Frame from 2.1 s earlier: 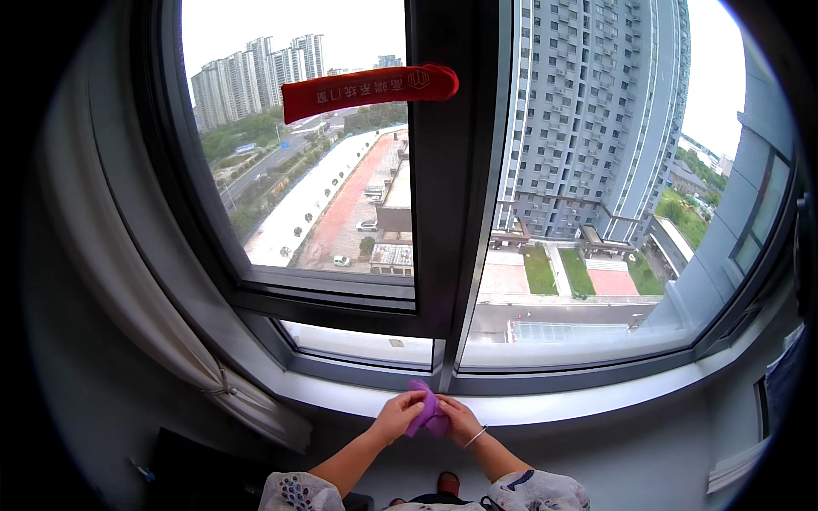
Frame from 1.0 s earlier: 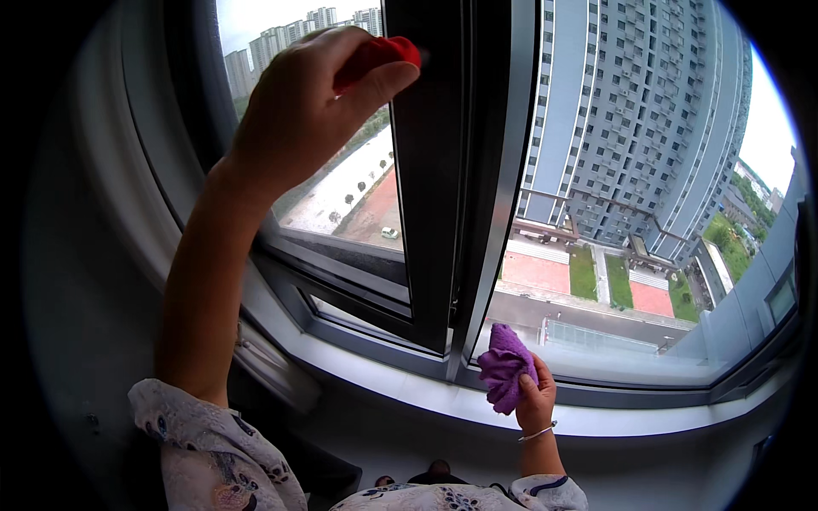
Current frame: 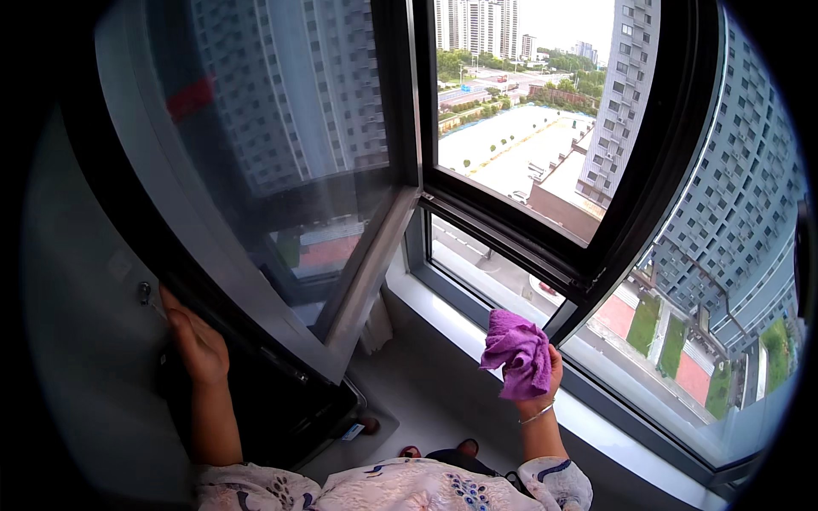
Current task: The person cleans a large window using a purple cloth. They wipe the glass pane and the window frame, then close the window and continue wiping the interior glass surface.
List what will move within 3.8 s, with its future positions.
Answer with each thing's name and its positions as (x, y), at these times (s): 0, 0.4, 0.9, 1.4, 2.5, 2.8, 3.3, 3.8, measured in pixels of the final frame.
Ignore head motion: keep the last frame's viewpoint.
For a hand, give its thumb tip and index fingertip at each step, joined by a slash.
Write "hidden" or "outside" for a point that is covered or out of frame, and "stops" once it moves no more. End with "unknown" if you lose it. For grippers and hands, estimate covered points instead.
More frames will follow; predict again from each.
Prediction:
purple cloth: (516, 353) (466, 330) (429, 293) (413, 264) (341, 254) (328, 237) (316, 249) (360, 293)
dark-framed glass window sash with red handle: (281, 96) (263, 85) (254, 91) (250, 72) stops
left hand: (165, 316)/(164, 264) (173, 290)/(149, 250) (154, 253)/(141, 241) (251, 277)/(231, 258) (310, 284)/(305, 265) (282, 263)/(278, 256) (261, 246)/(276, 250) (273, 315)/(309, 300)
right hand: (551, 344)/(534, 336) (490, 323)/(478, 323) (445, 278)/(431, 277) (425, 235)/(408, 238) (385, 190)/(377, 202) (375, 206)/(357, 188) (368, 200)/(365, 207) (397, 236)/(383, 259)

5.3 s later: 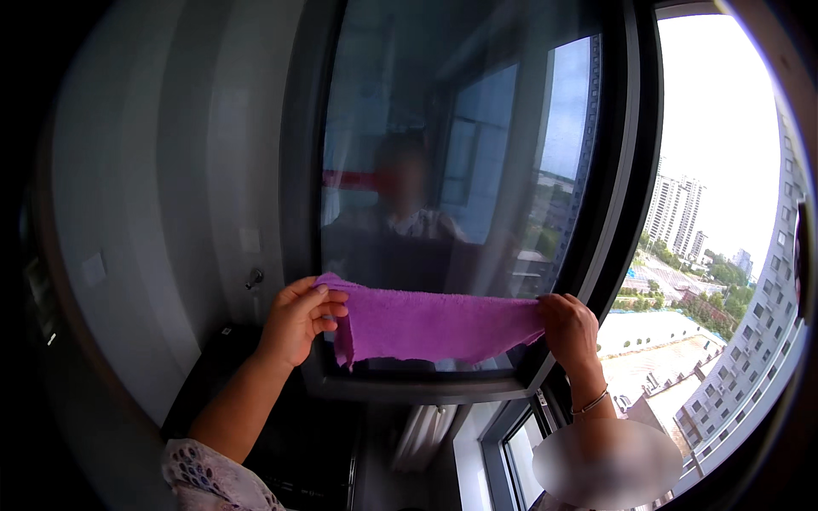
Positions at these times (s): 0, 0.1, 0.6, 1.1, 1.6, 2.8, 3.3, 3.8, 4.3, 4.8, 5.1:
purple cloth: (435, 326) (442, 308) (440, 146) (379, 246) (412, 271) (475, 92) (367, 120) (378, 290) (437, 256) (517, 188) (497, 296)
left hand: (322, 286)/(334, 283) (338, 272)/(348, 256) (388, 155)/(393, 106) (354, 263)/(351, 223) (397, 286)/(392, 243) (456, 109)/(449, 59) (351, 148)/(340, 107) (378, 305)/(358, 269) (432, 272)/(423, 231) (497, 210)/(498, 165) (485, 312)/(493, 278)
right hand: (546, 306)/(540, 298) (548, 273)/(541, 264) (471, 172)/(495, 134) (402, 267)/(425, 228) (431, 290)/(440, 252) (487, 108)/(527, 72) (373, 144)/(392, 96) (397, 304)/(395, 274) (452, 278)/(467, 242) (526, 201)/(559, 171) (499, 312)/(527, 287)

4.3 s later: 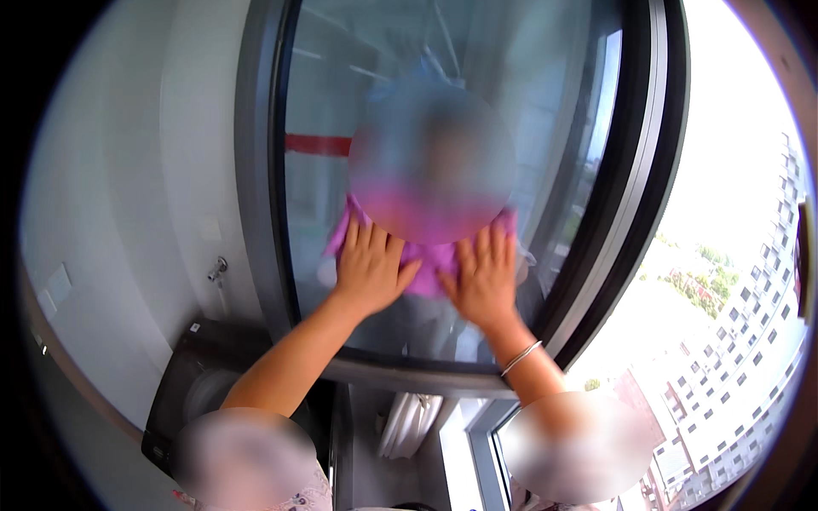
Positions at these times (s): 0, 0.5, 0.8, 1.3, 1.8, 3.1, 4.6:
purple cloth: (427, 249) (531, 167) (499, 293) (502, 285) (452, 326) (333, 351) (344, 363)
left hand: (421, 268)/(410, 218) (504, 193)/(508, 137) (484, 311)/(494, 273) (486, 311)/(491, 267) (438, 352)/(447, 315) (325, 370)/(308, 338) (331, 380)/(320, 355)
right hand: (446, 276)/(465, 232) (540, 184)/(583, 149) (499, 310)/(534, 282) (509, 298)/(542, 270) (456, 333)/(496, 314) (330, 377)/(340, 348) (351, 378)/(355, 359)

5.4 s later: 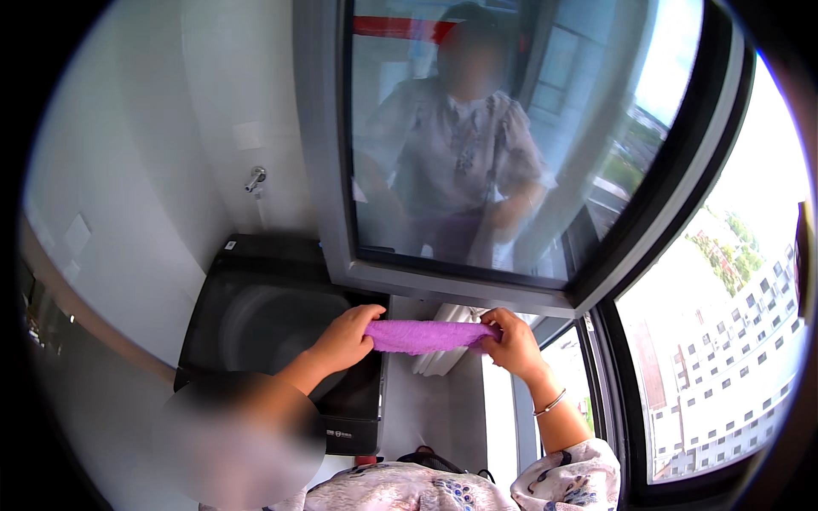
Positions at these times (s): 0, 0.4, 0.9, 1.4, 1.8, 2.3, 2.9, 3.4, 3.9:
purple cloth: (428, 336) (468, 290) (504, 297) (514, 302) (516, 303) (481, 297) (491, 298) (507, 303) (499, 305)
left hand: (369, 334)/(381, 310) (406, 274)/(406, 260) (472, 325)/(476, 298) (485, 324)/(492, 300) (476, 321)/(483, 299) (443, 314)/(447, 293) (451, 319)/(454, 291) (476, 326)/(482, 301) (462, 323)/(470, 298)
right hand: (487, 339)/(486, 324) (529, 289)/(536, 274) (519, 314)/(521, 296) (533, 319)/(563, 297) (542, 331)/(565, 310) (509, 323)/(531, 296) (515, 331)/(534, 304) (535, 325)/(567, 298) (529, 329)/(557, 307)

